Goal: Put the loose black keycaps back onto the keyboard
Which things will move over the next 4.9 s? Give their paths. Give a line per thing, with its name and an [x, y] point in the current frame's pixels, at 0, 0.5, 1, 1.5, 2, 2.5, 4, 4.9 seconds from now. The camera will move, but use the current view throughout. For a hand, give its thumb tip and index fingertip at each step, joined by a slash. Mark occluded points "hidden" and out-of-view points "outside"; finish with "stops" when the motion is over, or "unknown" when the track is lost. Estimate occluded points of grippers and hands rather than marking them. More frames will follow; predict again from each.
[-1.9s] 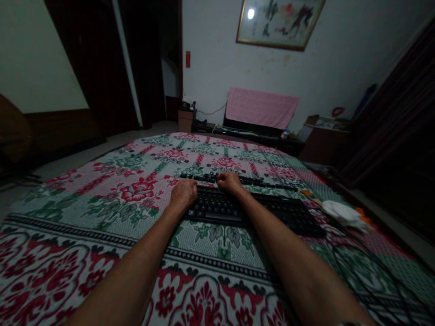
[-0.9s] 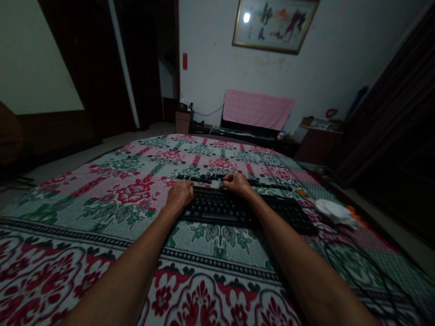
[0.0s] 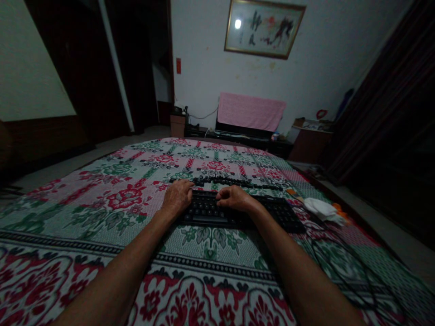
left hand: [191, 189]/[194, 185] [212, 202]/[214, 202] [213, 206]/[217, 204] [213, 205]/[217, 202] [213, 205]/[217, 203] [213, 205]/[217, 203] [207, 201]/[211, 200] [209, 204]/[216, 202]

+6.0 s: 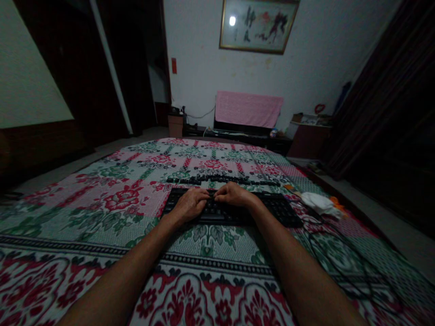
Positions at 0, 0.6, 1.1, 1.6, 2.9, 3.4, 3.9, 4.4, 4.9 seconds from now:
right hand: [217, 200]/[214, 200] [217, 201]/[214, 203] [216, 202]/[214, 203] [217, 201]/[215, 201] [218, 202]/[215, 202] [217, 198]/[214, 201] [233, 197]/[228, 194] stops

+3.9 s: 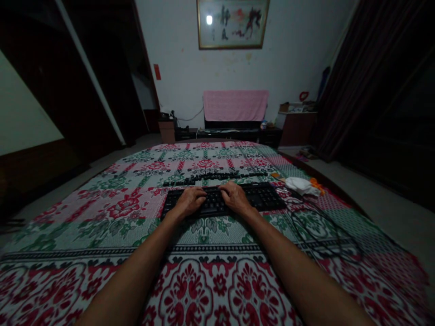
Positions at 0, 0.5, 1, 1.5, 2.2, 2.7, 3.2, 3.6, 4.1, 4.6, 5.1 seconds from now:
left hand: [204, 198]/[207, 196] [204, 197]/[206, 195] [206, 197]/[208, 197] [204, 191]/[207, 188] [206, 187]/[209, 182] [206, 190]/[208, 187] [205, 193]/[211, 190] [197, 191]/[202, 189] [200, 197]/[204, 193] [203, 188]/[205, 191] [203, 186]/[203, 189]
right hand: [223, 191]/[219, 189] [222, 192]/[218, 191] [222, 192]/[217, 191] [212, 190]/[206, 187] [209, 184]/[209, 182] [210, 188]/[208, 183] [210, 189]/[209, 186] [214, 186]/[210, 185] [215, 189]/[209, 189] [210, 190]/[205, 187] [206, 188]/[203, 184]

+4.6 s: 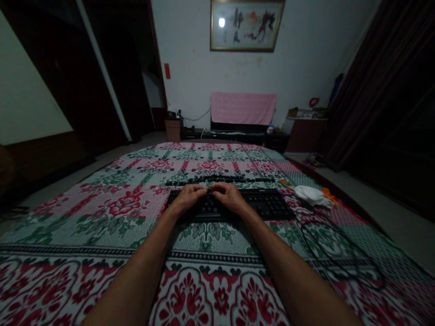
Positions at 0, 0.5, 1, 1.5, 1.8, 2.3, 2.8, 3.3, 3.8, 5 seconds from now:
left hand: [207, 191]/[209, 194] [207, 189]/[207, 192] [208, 189]/[208, 192] [208, 190]/[208, 192] [208, 190]/[208, 193] [205, 193]/[206, 193] [203, 196]/[208, 195] [206, 199]/[212, 197] stops
right hand: [214, 193]/[209, 189] [211, 190]/[208, 186] [210, 193]/[207, 188] [211, 194]/[207, 188] [211, 193]/[208, 189] [212, 197]/[207, 193] [215, 196]/[212, 194] [214, 198]/[210, 196] stops

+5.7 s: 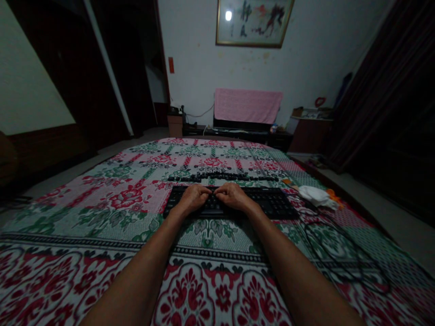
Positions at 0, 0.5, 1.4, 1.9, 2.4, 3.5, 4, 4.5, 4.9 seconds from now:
black keycap: hidden hidden hidden hidden [200, 179] [214, 185] [203, 182] [204, 185] [207, 185]
left hand: [206, 194]/[212, 193] [187, 184]/[192, 181] [185, 186]/[186, 188] [182, 185]/[184, 186] [183, 185]/[184, 187] [191, 183]/[192, 182] [203, 181]/[202, 181] stops
right hand: [220, 195]/[213, 194] [229, 186]/[224, 183] [220, 183]/[217, 183] [202, 181]/[200, 178] [202, 182]/[201, 181] [216, 186]/[216, 185] [204, 183]/[204, 181] [207, 187]/[205, 186] [209, 187]/[207, 187]

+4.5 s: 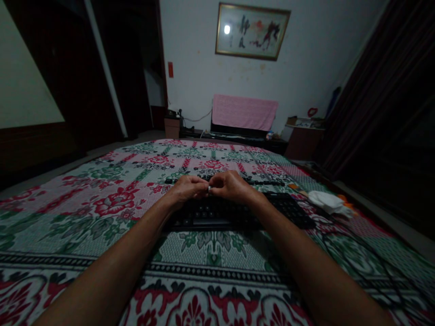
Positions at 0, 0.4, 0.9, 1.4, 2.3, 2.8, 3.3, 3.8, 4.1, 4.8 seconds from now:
black keycap: [209, 187] [211, 188] [216, 188] [214, 194] [213, 196] stops
left hand: [210, 186]/[210, 187] [208, 185]/[209, 183] [196, 192]/[199, 190] [195, 191]/[198, 191] [196, 191]/[198, 190] [202, 195]/[203, 194] [210, 203]/[211, 204] [204, 200]/[209, 202] [203, 199]/[208, 200] [212, 203]/[210, 204]
right hand: [212, 191]/[210, 190] [214, 191]/[211, 190] [220, 190]/[219, 191] [216, 204]/[216, 202] stops

